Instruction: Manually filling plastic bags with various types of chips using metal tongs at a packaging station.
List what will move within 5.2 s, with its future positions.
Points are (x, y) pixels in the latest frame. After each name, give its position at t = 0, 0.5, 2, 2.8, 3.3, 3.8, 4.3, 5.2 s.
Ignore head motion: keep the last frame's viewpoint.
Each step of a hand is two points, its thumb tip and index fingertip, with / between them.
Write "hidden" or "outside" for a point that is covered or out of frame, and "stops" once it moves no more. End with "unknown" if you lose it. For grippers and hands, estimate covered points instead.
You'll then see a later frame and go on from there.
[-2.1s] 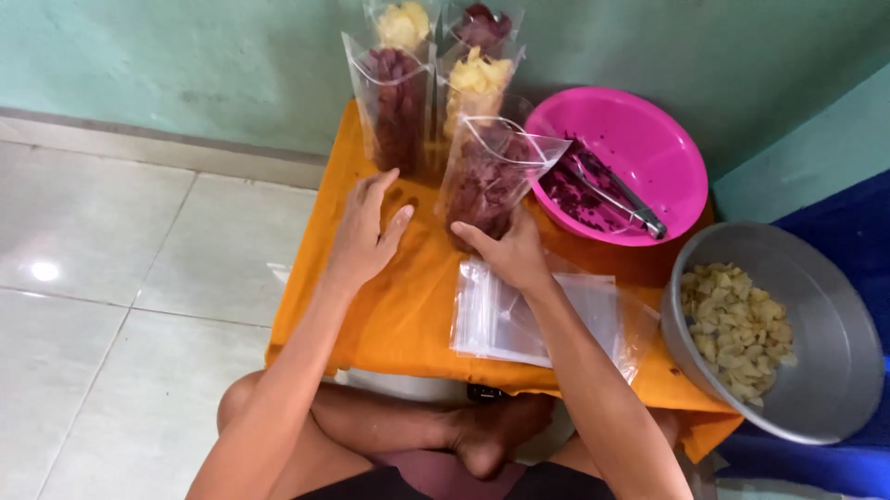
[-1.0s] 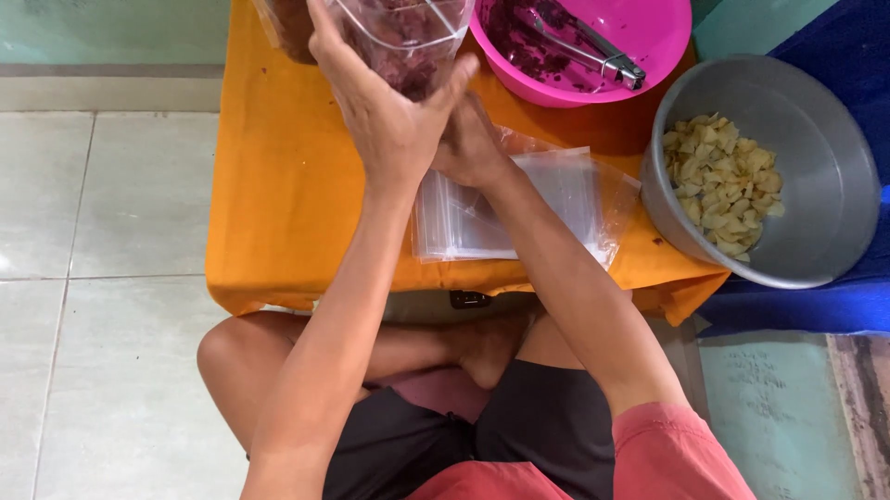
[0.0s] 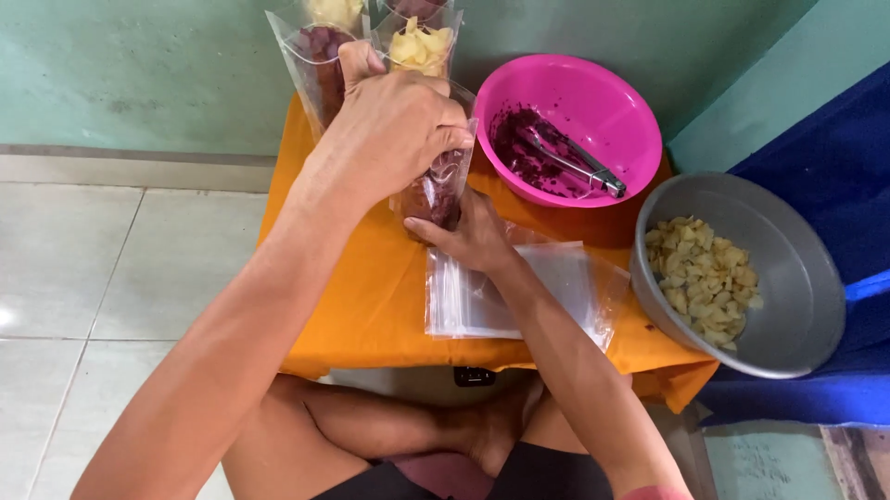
clear pouch of purple chips: (439, 178) (431, 156) (406, 157) (407, 150) (389, 146) (472, 128) (487, 132) (494, 143)
metal tongs: (570, 157) (570, 157) (570, 157) (570, 157) (570, 157) (570, 157) (575, 127) (579, 133)
left hand: (462, 133)/(454, 146) (474, 207)/(361, 114) (377, 196)/(377, 192) (391, 197)/(378, 168) (428, 148)/(351, 97) (509, 165)/(453, 62) (505, 172)/(494, 107) (507, 184)/(505, 121)
right hand: (411, 222)/(429, 179) (416, 218)/(434, 195) (439, 192)/(436, 187) (446, 185)/(446, 185) (452, 192)/(434, 172) (556, 149)/(573, 113) (598, 152)/(579, 148) (603, 153)/(579, 151)

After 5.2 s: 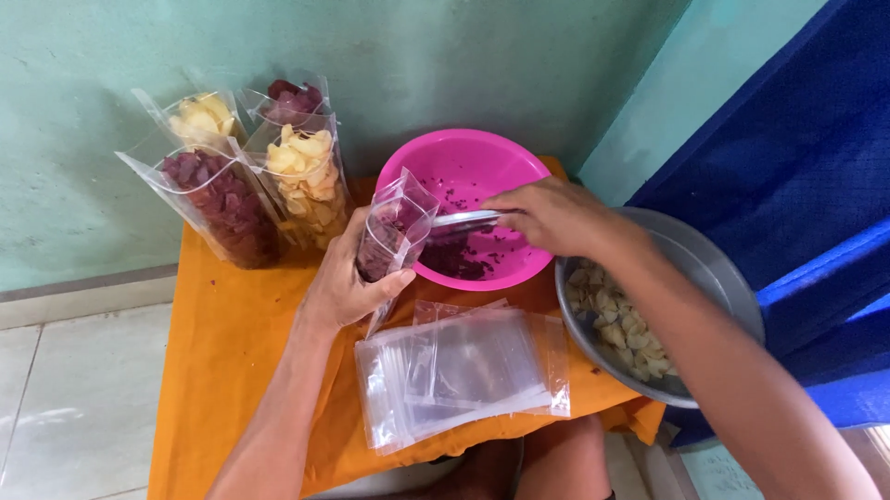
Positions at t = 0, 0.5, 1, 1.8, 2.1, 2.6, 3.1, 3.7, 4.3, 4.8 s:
metal tongs: (470, 219) (550, 228) (507, 257) (490, 237) (523, 203) (499, 189) (480, 173) (510, 219) (524, 230) (477, 225)
left hand: (414, 278)/(400, 213) (427, 297)/(410, 222) (427, 296)/(410, 222) (412, 274)/(378, 191) (408, 257)/(361, 182) (416, 266)/(376, 187) (412, 266)/(370, 186) (414, 283)/(392, 202) stops
right hand: (504, 224)/(483, 223) (576, 209)/(575, 226) (517, 283)/(502, 228) (513, 254)/(504, 239) (563, 215)/(556, 192) (536, 185)/(516, 174) (544, 177)/(526, 145) (531, 233)/(526, 208) (551, 236)/(540, 210) (490, 237)/(480, 209)

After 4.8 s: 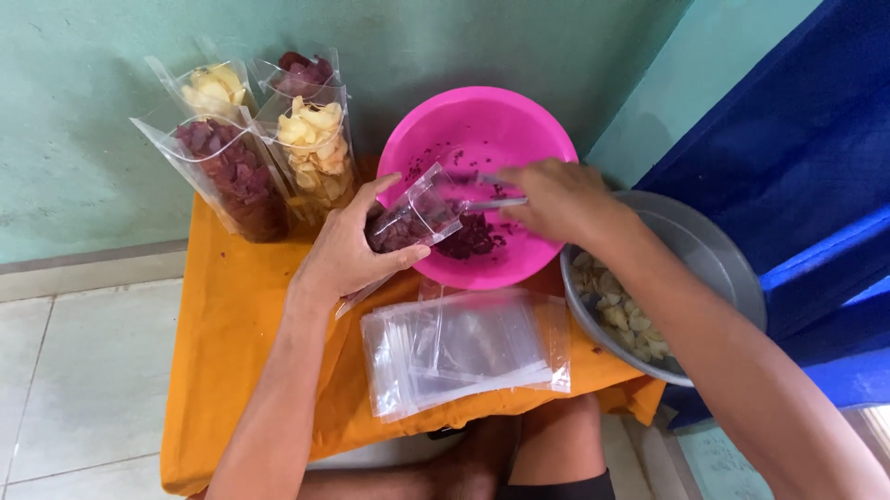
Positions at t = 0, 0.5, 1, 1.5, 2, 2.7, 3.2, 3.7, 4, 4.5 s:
clear pouch of purple chips: (409, 224) (407, 221) (406, 220) (405, 216) (399, 211) (387, 204) (391, 203) (404, 218) stops
metal tongs: (491, 193) (537, 209) (520, 215) (499, 196) (479, 221) (487, 198) (509, 162) (537, 196) (530, 217) (479, 194)
pink plastic bowl: (478, 187) (477, 185) (471, 183) (471, 180) (467, 178) (457, 175) (457, 175) (457, 175) (472, 192) (473, 193)
left hand: (422, 258)/(402, 175) (425, 255)/(401, 175) (423, 255)/(399, 174) (424, 249)/(400, 174) (419, 239)/(396, 169) (415, 237)/(386, 166) (415, 229)/(373, 160) (422, 256)/(401, 177) (417, 250)/(393, 183) (419, 254)/(396, 186)
right hand: (500, 215)/(490, 187) (583, 225)/(564, 203) (559, 231)/(543, 200) (537, 213)/(519, 182) (500, 248)/(484, 213) (514, 221)/(502, 202) (545, 181)/(520, 155) (556, 230)/(564, 191) (552, 236)/(542, 205) (512, 211)/(491, 190)

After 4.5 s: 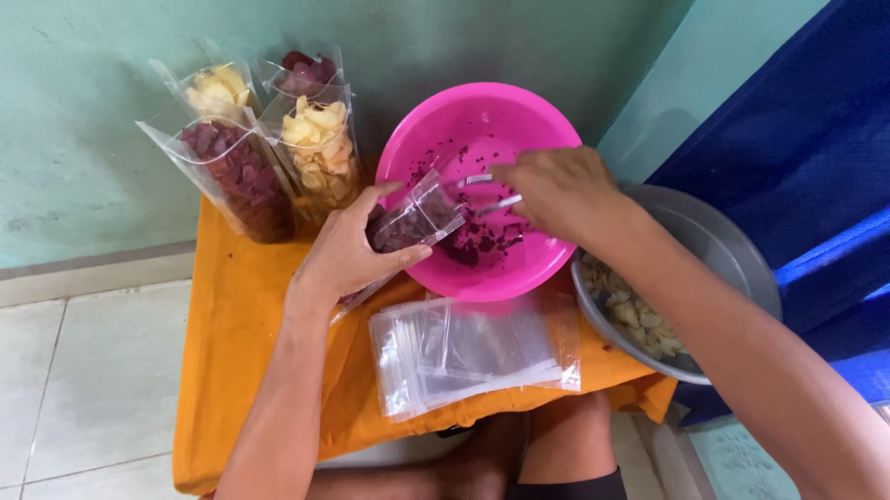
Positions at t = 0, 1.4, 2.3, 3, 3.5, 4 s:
metal tongs: (487, 193) (541, 172) (538, 212) (512, 225) (544, 163) (554, 197)
right hand: (520, 209)/(499, 189) (584, 194)/(555, 162) (594, 225)/(571, 201) (545, 235)/(534, 213) (584, 183)/(557, 146) (595, 225)/(568, 193)

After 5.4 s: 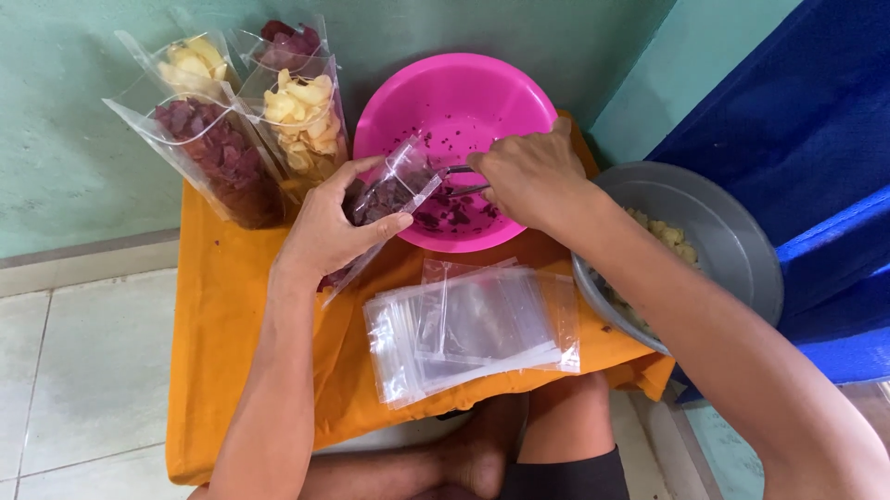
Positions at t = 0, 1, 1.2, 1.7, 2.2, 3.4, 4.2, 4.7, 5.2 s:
clear pouch of purple chips: (388, 194) (394, 203) (394, 201) (390, 194) (403, 201) (400, 205) stops
metal tongs: (466, 181) (514, 152) (520, 138) (492, 182) (484, 181) (490, 143) (539, 198) (508, 203) (540, 171)
pink plastic bowl: (458, 153) (461, 157) (461, 158) (459, 155) (477, 163) (472, 160) (478, 165) stops
left hand: (410, 221)/(390, 160) (413, 230)/(392, 167) (412, 230)/(392, 168) (409, 227)/(386, 157) (417, 237)/(398, 164) (418, 242)/(400, 167) (425, 239)/(401, 172) stops
right hand: (496, 194)/(487, 176) (562, 169)/(533, 122) (569, 165)/(549, 103) (512, 200)/(504, 183) (492, 219)/(492, 216) (500, 178)/(507, 156) (586, 201)/(548, 169) (547, 210)/(527, 190) (590, 177)/(562, 151)

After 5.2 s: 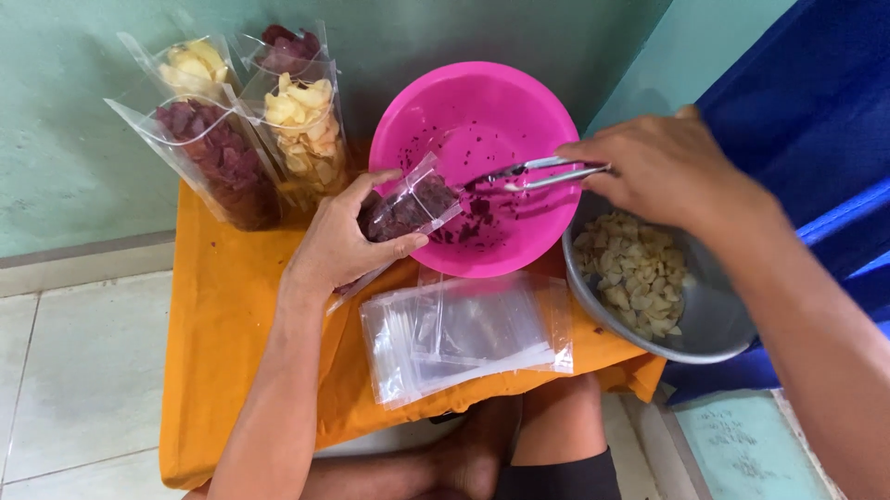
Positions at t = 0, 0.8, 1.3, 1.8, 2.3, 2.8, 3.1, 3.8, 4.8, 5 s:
metal tongs: (535, 175) (554, 189) (532, 196) (538, 149) (549, 197) (498, 210) (525, 187) (510, 192) (501, 201) (511, 190)
right hand: (583, 181)/(557, 156) (601, 199)/(565, 162) (579, 197)/(557, 183) (584, 167)/(558, 126) (601, 209)/(561, 171) (511, 237)/(498, 207) (566, 209)/(534, 175) (547, 201)/(520, 182) (541, 210)/(521, 191) (548, 194)/(523, 171)

